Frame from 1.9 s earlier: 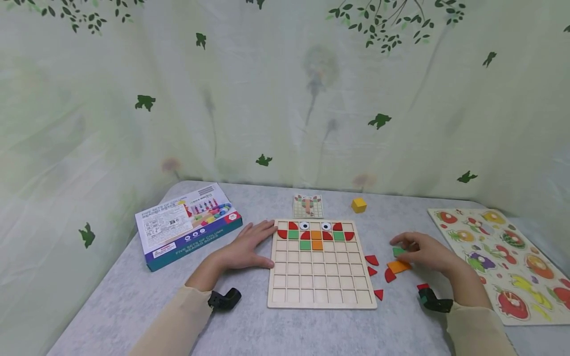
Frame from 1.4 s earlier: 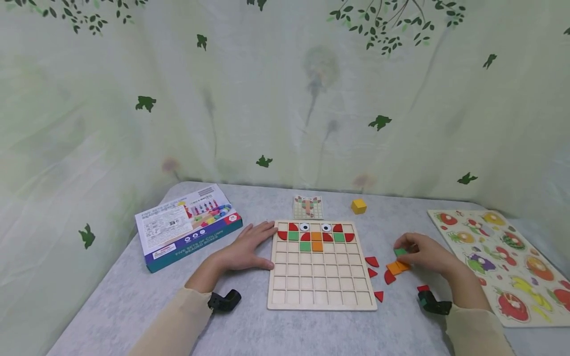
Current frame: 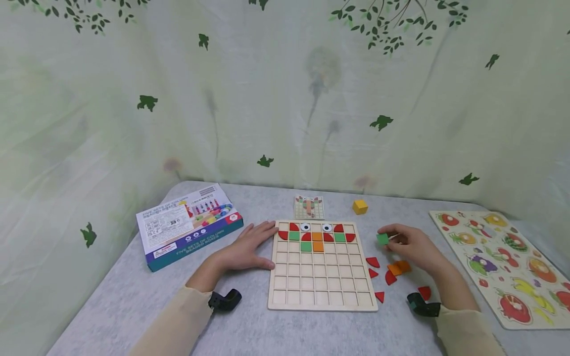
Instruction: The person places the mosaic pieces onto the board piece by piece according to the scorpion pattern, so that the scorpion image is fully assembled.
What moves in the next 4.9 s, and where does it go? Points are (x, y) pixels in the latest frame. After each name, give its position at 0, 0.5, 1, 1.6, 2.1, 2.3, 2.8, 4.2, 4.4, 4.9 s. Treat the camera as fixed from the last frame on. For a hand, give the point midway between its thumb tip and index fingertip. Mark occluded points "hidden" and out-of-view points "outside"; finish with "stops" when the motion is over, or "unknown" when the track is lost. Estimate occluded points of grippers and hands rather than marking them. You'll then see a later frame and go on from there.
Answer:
green square tile: (383, 239) (370, 240) (352, 244) (338, 244) (334, 247) stops
right hand: (371, 239) (362, 239) (343, 243) (329, 244) (326, 248) (325, 247) (324, 248) (332, 246) (342, 245) (359, 251)

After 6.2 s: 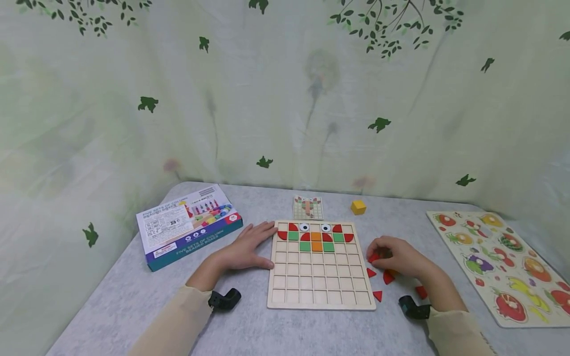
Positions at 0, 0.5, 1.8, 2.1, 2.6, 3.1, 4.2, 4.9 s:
red quarter-circle tile: (374, 257) (371, 251) (340, 248) (326, 249) (308, 252) (307, 256) stops
right hand: (360, 260) (357, 253) (329, 247) (317, 247) (301, 250) (299, 253) (297, 256) (295, 258)

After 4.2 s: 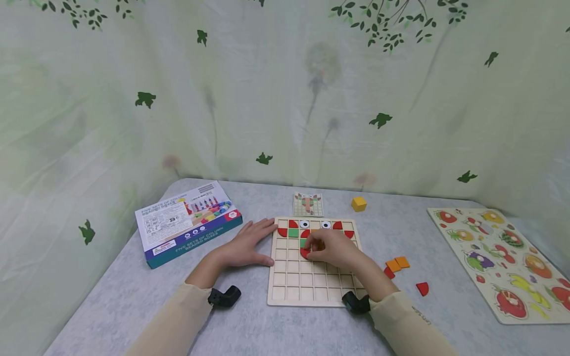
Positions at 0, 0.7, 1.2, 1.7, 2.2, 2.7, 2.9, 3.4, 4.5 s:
orange square tile: (394, 266) (394, 266) (394, 266) (394, 266) (394, 266) (394, 266) (394, 266) (394, 266) (389, 253)
right hand: (297, 254) (295, 255) (301, 252) (324, 252) (350, 247) (370, 248) (375, 254) (381, 265) (377, 253)

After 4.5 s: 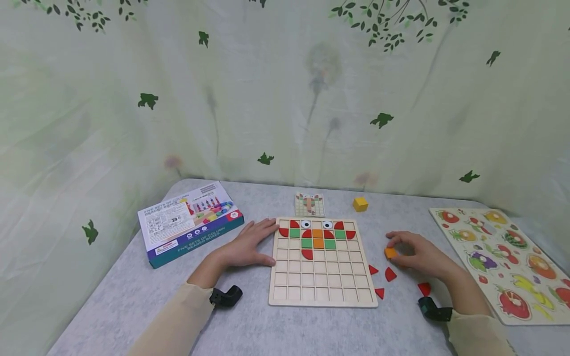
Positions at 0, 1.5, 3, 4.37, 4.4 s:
orange square tile: (390, 253) (346, 244) (323, 255) stops
right hand: (378, 254) (337, 245) (313, 258) stops

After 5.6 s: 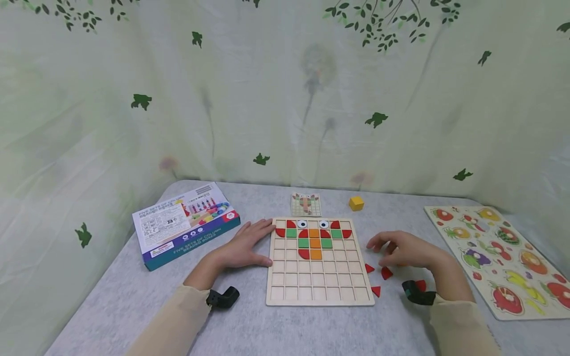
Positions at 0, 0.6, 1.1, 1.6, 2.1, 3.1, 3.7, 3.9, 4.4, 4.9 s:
red quarter-circle tile: (387, 273) (387, 273) (382, 268) (380, 260) (371, 242) (352, 247) (339, 248) (338, 249) (333, 248) (328, 253)
right hand: (363, 256) (374, 268) (373, 268) (370, 258) (358, 242) (342, 242) (332, 245) (330, 246) (326, 246) (321, 250)

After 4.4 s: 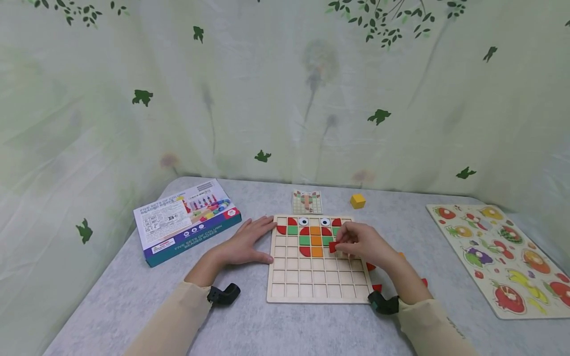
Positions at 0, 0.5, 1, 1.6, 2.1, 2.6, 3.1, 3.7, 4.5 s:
right hand: (328, 244) (322, 248) (322, 251) (321, 250) (320, 250) (333, 242) (356, 243) (378, 252) (384, 255)

